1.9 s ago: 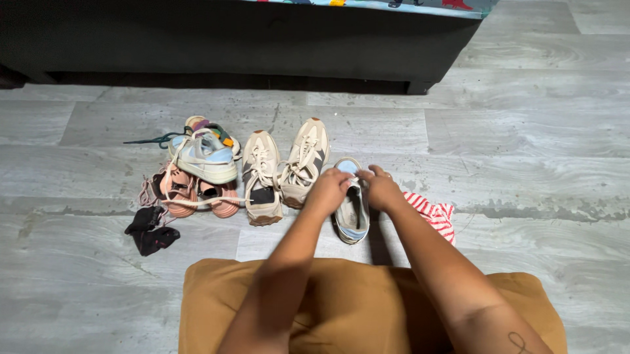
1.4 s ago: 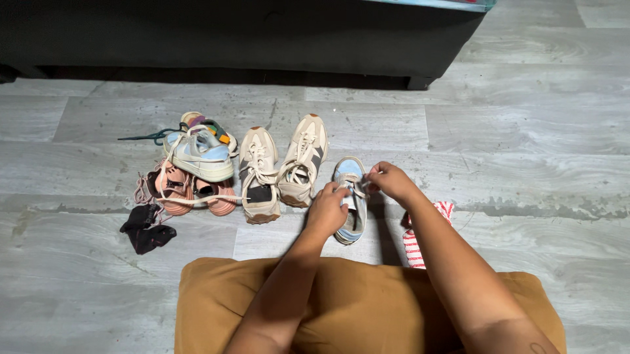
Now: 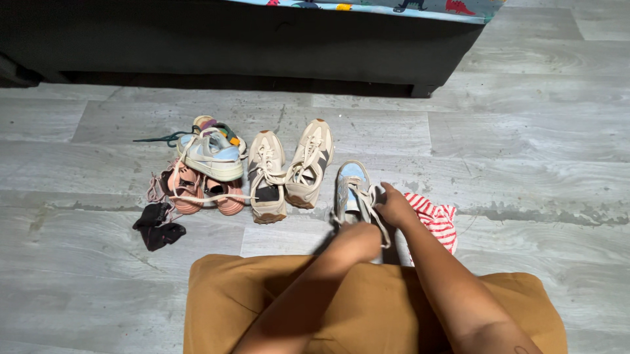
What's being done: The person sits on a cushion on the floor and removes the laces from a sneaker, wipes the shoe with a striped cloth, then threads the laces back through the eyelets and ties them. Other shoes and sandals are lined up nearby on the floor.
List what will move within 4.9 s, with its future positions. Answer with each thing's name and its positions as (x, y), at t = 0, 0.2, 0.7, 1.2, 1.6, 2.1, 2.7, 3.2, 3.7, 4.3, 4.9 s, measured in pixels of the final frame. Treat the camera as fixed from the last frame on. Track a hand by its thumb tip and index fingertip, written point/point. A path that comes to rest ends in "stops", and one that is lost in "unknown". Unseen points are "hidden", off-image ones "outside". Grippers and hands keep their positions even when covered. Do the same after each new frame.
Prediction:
light blue and white sneaker: (353, 199) (356, 201) (353, 202) (347, 206) (347, 212) stops
white shoelace: (365, 202) (364, 200) (366, 186) (387, 183) (385, 184) (363, 189) (364, 190) (358, 191) (350, 191) (357, 192) (366, 175)
left hand: (375, 248)/(371, 243) (350, 207)/(350, 204) (337, 198)/(334, 197) (335, 204)/(334, 201) (337, 209)/(334, 206) (346, 194)/(346, 191) (353, 189)/(353, 188) (318, 149)/(324, 152) (296, 174)/(275, 152) (329, 182)/(329, 178) (338, 163)/(336, 160)
right hand: (376, 206)/(382, 183) (374, 206)/(377, 184) (382, 180)/(382, 182) (442, 162)/(448, 168) (480, 145)/(478, 133) (370, 202)/(370, 202) (364, 195)/(366, 201) (377, 190)/(379, 186) (362, 189)/(356, 180) (386, 213)/(391, 217) (414, 200)/(417, 199)

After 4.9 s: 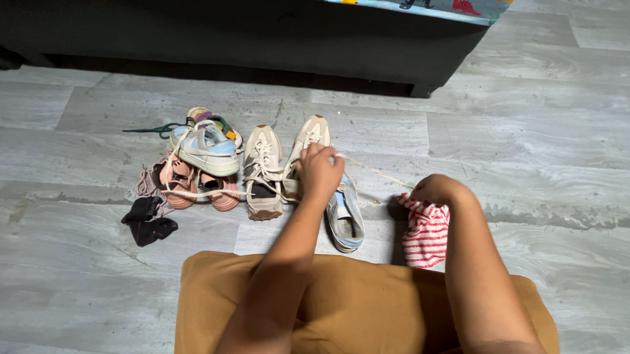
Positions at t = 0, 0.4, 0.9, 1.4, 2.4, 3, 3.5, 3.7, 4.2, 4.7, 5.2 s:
white shoelace: (366, 171) (366, 165) (359, 179) (359, 176) (355, 182) (353, 179) (332, 187) (334, 184) (352, 182) (329, 195) (332, 197)
left hand: (339, 158)/(337, 155) (346, 142)/(344, 143) (346, 199)/(344, 197) (350, 202)/(349, 193) (347, 198)/(349, 199) (345, 189)/(342, 189) (278, 175)/(272, 169) (306, 179)/(298, 160) (342, 186)/(341, 185) (295, 196)/(284, 193) (289, 229)/(286, 228)
right hand: (413, 197)/(415, 196) (390, 196)/(389, 200) (361, 188)/(363, 184) (359, 188)/(364, 184) (354, 196)/(364, 191) (348, 208)/(364, 194) (358, 209)/(371, 195) (354, 205)/(368, 195) (358, 198)/(365, 195) (357, 197)/(363, 199) (358, 196)/(362, 186)

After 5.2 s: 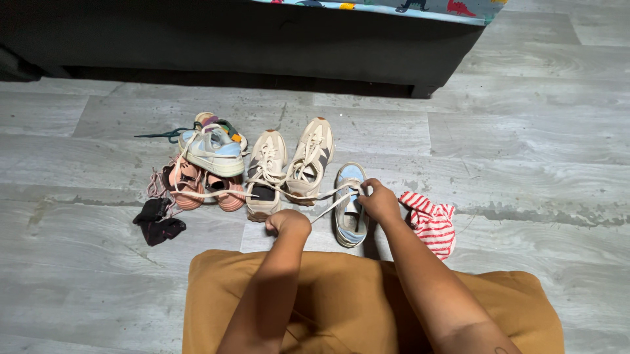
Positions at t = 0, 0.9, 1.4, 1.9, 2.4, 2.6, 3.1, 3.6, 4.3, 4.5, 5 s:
white shoelace: (336, 200) (357, 189) (353, 184) (358, 186) (354, 185) (352, 186) (348, 184) (347, 187) (345, 179) (348, 184) (331, 185)
left hand: (294, 231)/(292, 230) (353, 196)/(352, 196) (354, 193)/(354, 191) (351, 191)/(354, 188) (354, 190)/(353, 190) (353, 191)/(353, 190) (347, 191)/(347, 190) (346, 191)/(342, 181) (344, 181)/(340, 182) (329, 199)/(324, 200) (314, 165)/(312, 162)
right hand: (361, 198)/(365, 188) (361, 191)/(361, 194) (360, 188)/(364, 186) (363, 190)/(365, 188) (360, 190)/(363, 189) (358, 199)/(360, 189) (353, 206)/(353, 189) (354, 204)/(361, 185) (348, 181)/(349, 176) (367, 170)/(366, 169) (340, 194)/(338, 187)

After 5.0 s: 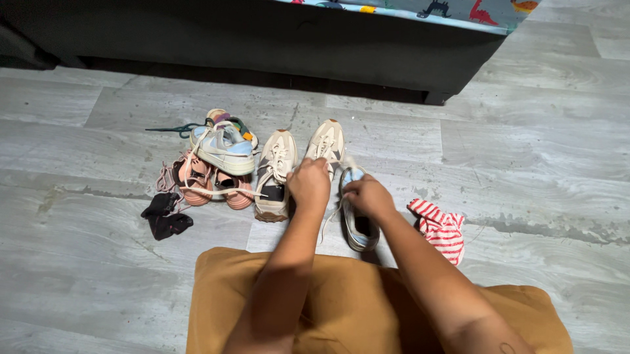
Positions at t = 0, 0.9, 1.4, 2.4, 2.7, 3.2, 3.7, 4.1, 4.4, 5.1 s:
white shoelace: (341, 189) (346, 181) (345, 181) (352, 197) (353, 197) (355, 198) (356, 193) (356, 191) (355, 190) (364, 199)
left hand: (325, 168)/(323, 165) (345, 172)/(344, 170) (338, 164)/(330, 157) (345, 192)/(346, 193) (347, 190)/(348, 191) (355, 197)/(352, 194) (358, 213)/(354, 193) (359, 212)/(351, 194) (359, 208)/(351, 194) (364, 211)/(352, 195)
right hand: (348, 198)/(347, 191) (349, 197)/(349, 183) (352, 185)/(353, 185) (360, 201)/(359, 199) (359, 200)/(357, 197) (358, 199)/(360, 197) (357, 198)/(359, 198) (361, 198)/(364, 201) (361, 202)/(361, 203) (379, 201)/(381, 209)

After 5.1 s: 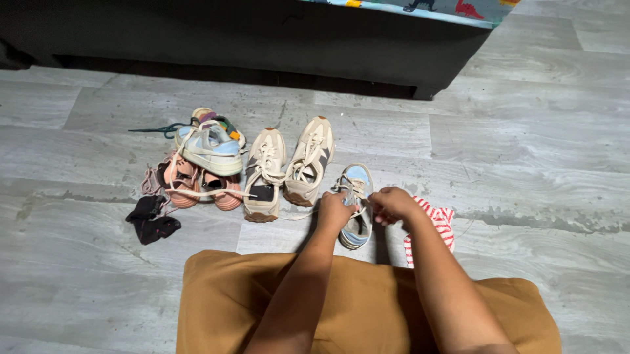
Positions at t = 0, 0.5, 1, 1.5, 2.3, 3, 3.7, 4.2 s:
left hand: (358, 208)/(346, 191) (356, 196)/(347, 184) (354, 202)/(346, 191) (362, 209)/(352, 193) (349, 190)/(343, 183) (351, 190)/(345, 177) (350, 180)/(348, 175) (346, 179)/(345, 179)
right hand: (373, 198)/(376, 206) (357, 197)/(358, 194) (363, 199)/(363, 204) (360, 201)/(361, 205) (368, 193)/(372, 199) (365, 193)/(366, 201) (355, 212)/(362, 184) (360, 187)/(359, 184)

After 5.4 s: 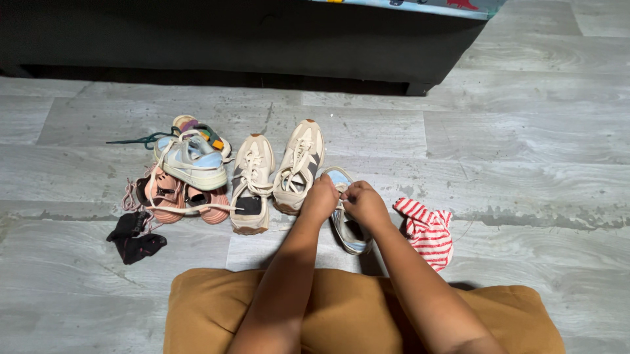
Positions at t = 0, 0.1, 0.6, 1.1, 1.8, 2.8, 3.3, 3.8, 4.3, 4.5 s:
white shoelace: (341, 197) (341, 196) (340, 194) (341, 193) (345, 195) (343, 197) (344, 185) (334, 180) (352, 204) (352, 204)
left hand: (333, 185)/(330, 184) (334, 184)/(330, 184) (337, 195)/(335, 192) (336, 192)/(333, 190) (349, 207)/(334, 198) (345, 208)/(328, 193) (343, 180)/(343, 176) (320, 145)/(324, 145) (365, 250)/(372, 246) (391, 244)/(393, 235)
right hand: (345, 203)/(344, 196) (346, 203)/(344, 196) (345, 200)/(345, 195) (345, 198)/(346, 195) (357, 192)/(352, 190) (352, 203)/(355, 203) (352, 168)/(349, 170) (353, 203)/(355, 201) (361, 170)/(363, 166) (333, 175)/(330, 170)

